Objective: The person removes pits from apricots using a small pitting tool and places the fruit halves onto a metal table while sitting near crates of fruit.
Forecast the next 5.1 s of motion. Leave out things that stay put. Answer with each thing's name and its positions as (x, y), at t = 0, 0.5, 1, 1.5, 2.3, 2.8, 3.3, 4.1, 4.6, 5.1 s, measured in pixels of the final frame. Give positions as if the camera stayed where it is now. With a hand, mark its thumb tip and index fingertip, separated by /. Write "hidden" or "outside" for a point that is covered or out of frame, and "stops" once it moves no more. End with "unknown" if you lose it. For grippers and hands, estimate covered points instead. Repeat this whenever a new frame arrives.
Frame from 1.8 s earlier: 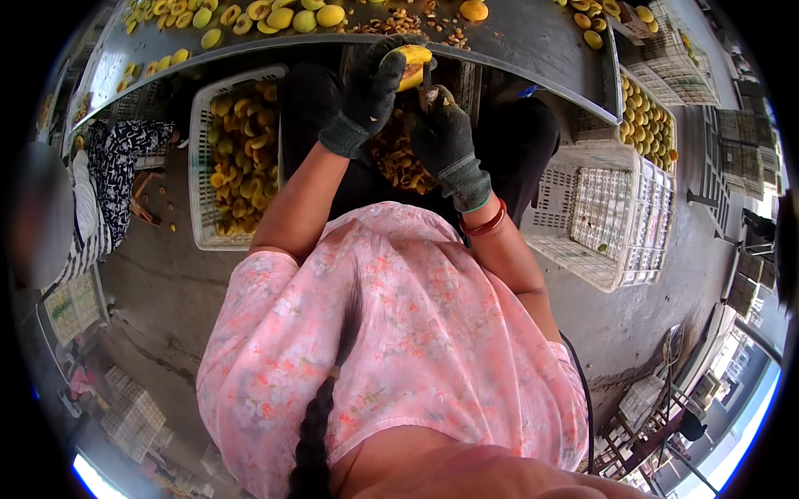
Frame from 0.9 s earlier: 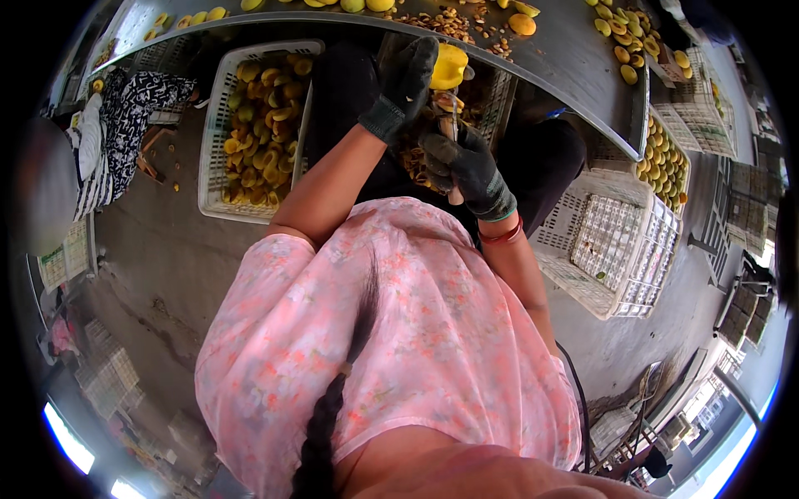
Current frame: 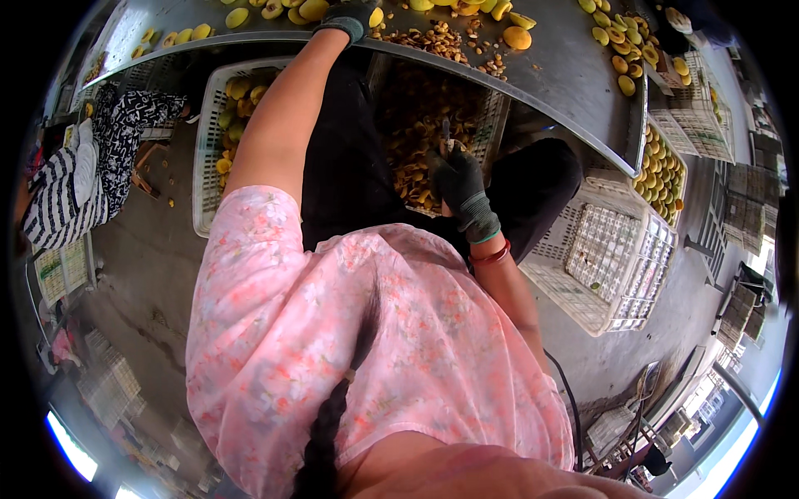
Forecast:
small metal pitting tool: (446, 137) (445, 133) (451, 114) (445, 134) (426, 147) (429, 151) (423, 141) (437, 135) (440, 150) (432, 145)
yellow apricot half: hidden (374, 11) (426, 89) (430, 115) (430, 111) (440, 118) (432, 102) hidden hidden hidden
left hand: (377, 9)/(371, 2) (369, 8)/outside (400, 77)/(426, 62) (403, 77)/(450, 86) (412, 84)/(429, 88) (430, 76)/(455, 99) (394, 47)/(440, 77) (248, 128)/(249, 126) (289, 191)/(276, 191) (271, 92)/(263, 86)
right hand: (428, 159)/(432, 167) (428, 148)/(433, 156) (439, 139)/(452, 130) (429, 154)/(434, 140) (409, 164)/(404, 163) (409, 167)/(409, 171) (404, 163)/(405, 169) (426, 153)/(423, 155) (433, 174)/(427, 164) (418, 163)/(425, 162)

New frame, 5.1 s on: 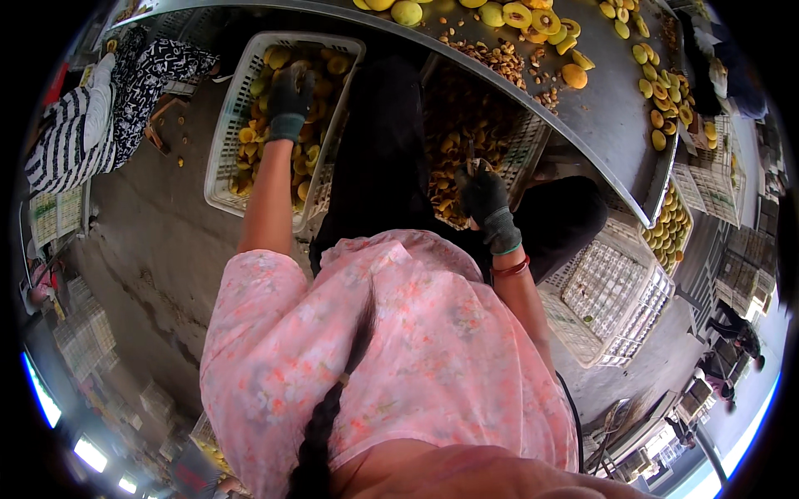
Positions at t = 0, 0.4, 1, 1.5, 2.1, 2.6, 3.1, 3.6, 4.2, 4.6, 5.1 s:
small metal pitting tool: (472, 162) (474, 163) (487, 144) (508, 149) (513, 163) (514, 165) (514, 165) (496, 164) (478, 170) (475, 185) (448, 172)
yellow apricot half: hidden hidden (460, 40) (492, 110) (512, 135) (515, 138) (515, 137) (494, 132) (490, 145) (484, 154) (407, 99)
left hand: (313, 74)/(304, 65) (386, 5)/outside (464, 45)/(462, 28) (498, 120)/(499, 92) (509, 129)/(519, 106) (511, 148)/(517, 109) (510, 134)/(527, 111) (480, 102)/(495, 107) (469, 107)/(497, 121) (476, 106)/(493, 140) (355, 59)/(423, 70)
right hand: (456, 178)/(462, 177) (457, 174)/(465, 180) (466, 163)/(471, 162) (483, 167)/(486, 166) (489, 174)/(486, 169) (488, 177)/(490, 172) (489, 176)/(486, 174) (474, 183)/(474, 180) (455, 198)/(454, 192) (456, 205)/(455, 212) (434, 185)/(437, 178)

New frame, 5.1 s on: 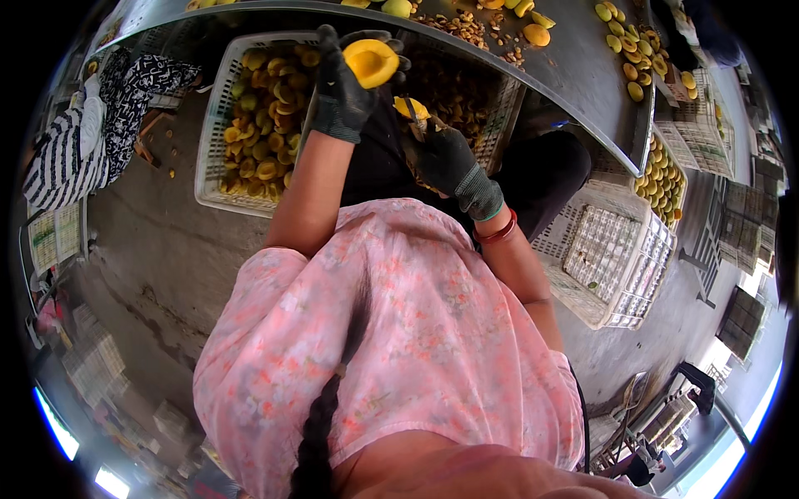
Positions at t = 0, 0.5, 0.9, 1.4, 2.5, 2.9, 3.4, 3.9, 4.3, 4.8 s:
small metal pitting tool: (416, 122) (461, 98) (464, 105) (467, 95) (503, 80) (498, 96) (482, 101) (481, 105) (474, 117) (469, 120)
yellow-green apricot half: hidden hidden hidden hidden (468, 63) (471, 65) (480, 72) (488, 77) (477, 87) (473, 74)
cut-out apricot pit with flesh: (411, 109) (461, 82) (464, 94) (468, 83) hidden hidden hidden hidden hidden hidden
left hand: (320, 33)/(383, 36) (304, 9)/(281, 3) (378, 0)/outside (281, 31)/(259, 22) (457, 84)/(458, 31) (467, 69)/(470, 42) (480, 79)/(482, 51) (483, 86)/(492, 58) (468, 80)/(478, 67) (447, 45)/(470, 51)
right hand: (403, 136)/(406, 130) (445, 103)/(441, 106) (448, 111)/(446, 115) (454, 96)/(455, 93) (479, 78)/(480, 78) (478, 107)/(481, 101) (454, 118)/(460, 113) (463, 119)/(461, 107) (450, 131)/(445, 130) (449, 138)/(445, 139)

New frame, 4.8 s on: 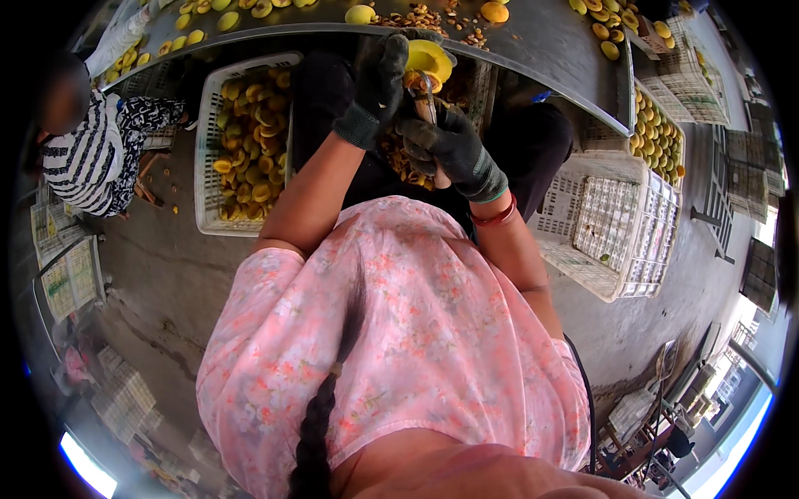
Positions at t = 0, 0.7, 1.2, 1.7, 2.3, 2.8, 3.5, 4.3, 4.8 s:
small metal pitting tool: (427, 106) (432, 101) (437, 90) (442, 75) (454, 76) (446, 83) (450, 81) (445, 80) (443, 84)
yellow apricot half: hidden hidden (383, 4) (427, 51) (438, 51) (420, 44) (438, 50) (439, 49) (447, 56)
left hand: (394, 38)/(421, 40) (362, 8)/outside outside (411, 33)/(432, 25) (437, 51)/(439, 17) (428, 55)/(411, 18) (438, 49)/(437, 17) (437, 50)/(452, 31) (438, 50)/(456, 39)
right hand: (410, 127)/(408, 129) (418, 131)/(416, 126) (420, 109)/(426, 112) (429, 95)/(433, 83) (433, 91)/(431, 84) (430, 104)/(434, 98) (429, 96)/(428, 88) (420, 100)/(418, 97) (421, 102)/(418, 99)

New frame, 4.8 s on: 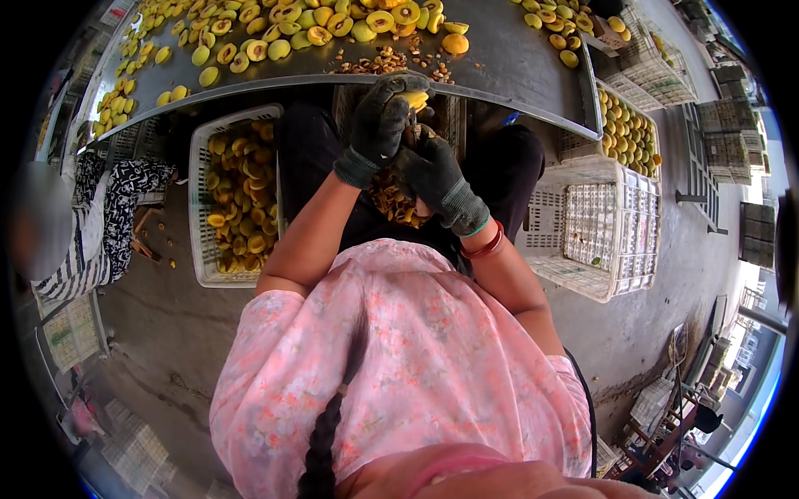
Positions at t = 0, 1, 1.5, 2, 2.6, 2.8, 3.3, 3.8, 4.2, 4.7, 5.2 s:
small metal pitting tool: (412, 127) (389, 142) (397, 153) (403, 146) (415, 149) (424, 121) (426, 115) (430, 114) (424, 116) (426, 112) (420, 117)
yellow apricot half: (411, 101) (396, 119) (249, 140) hidden hidden hidden hidden hidden hidden hidden hidden
yellow apricot half: hidden hidden hidden hidden (376, 27) (392, 55) (414, 96) stops
left hand: (402, 97)/(418, 83) (365, 80)/(406, 101) (239, 126)/(241, 125) (329, 54)/(312, 36) (383, 35)/(370, 19) (400, 55)/(398, 52) (385, 71)/(416, 72) (373, 69)/(415, 70) (366, 69)/(418, 74) (376, 65)/(427, 72) (382, 74)/(423, 76)
right hand: (394, 147)/(391, 144) (375, 166)/(378, 169) (386, 168)/(388, 162) (396, 161)/(402, 159) (408, 166)/(415, 159) (415, 137)/(425, 129) (418, 136)/(421, 118) (416, 134)/(418, 118) (413, 137)/(414, 120) (411, 134)/(413, 112) (405, 145)/(404, 116)

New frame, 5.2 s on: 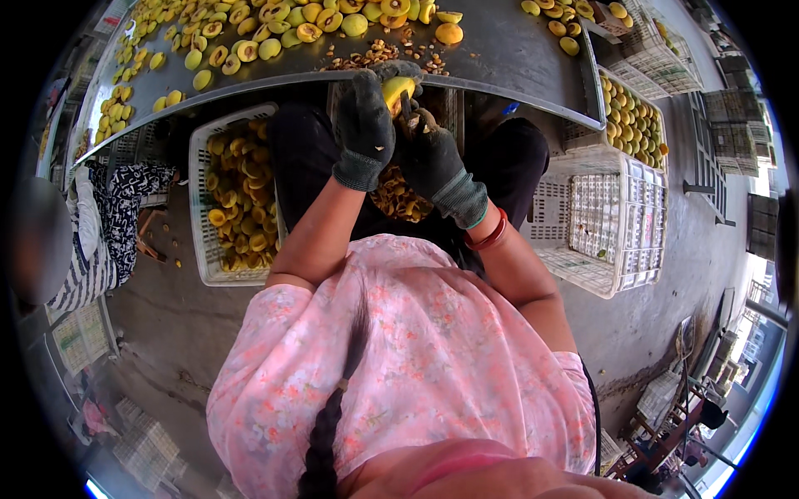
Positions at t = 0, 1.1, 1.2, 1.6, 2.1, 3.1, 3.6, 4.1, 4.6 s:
small metal pitting tool: (408, 114) (407, 117) (402, 118) (403, 119) (397, 126) (394, 147) (377, 141) (382, 130) (399, 165)
yellow apricot half: (397, 95) (399, 97) (395, 95) (395, 93) (393, 99) (403, 109) (311, 106) hidden hidden
cut-out apricot pit with flesh: hidden hidden hidden hidden hidden hidden (374, 127) (380, 118) (380, 98)
left hand: (363, 73)/(408, 72) (361, 70)/(403, 73) (360, 64)/(411, 74) (365, 64)/(407, 73) (360, 67)/(400, 75) (392, 98)/(381, 62) (262, 93)/(306, 81) (325, 113)/(314, 92) (388, 100)/(376, 90)
right hand: (393, 143)/(391, 114) (392, 143)/(388, 120) (392, 142)/(387, 121) (386, 140)/(381, 122) (383, 151)/(380, 147) (388, 165)/(384, 166) (365, 163)/(365, 158) (382, 150)/(383, 139) (394, 173)/(394, 168)

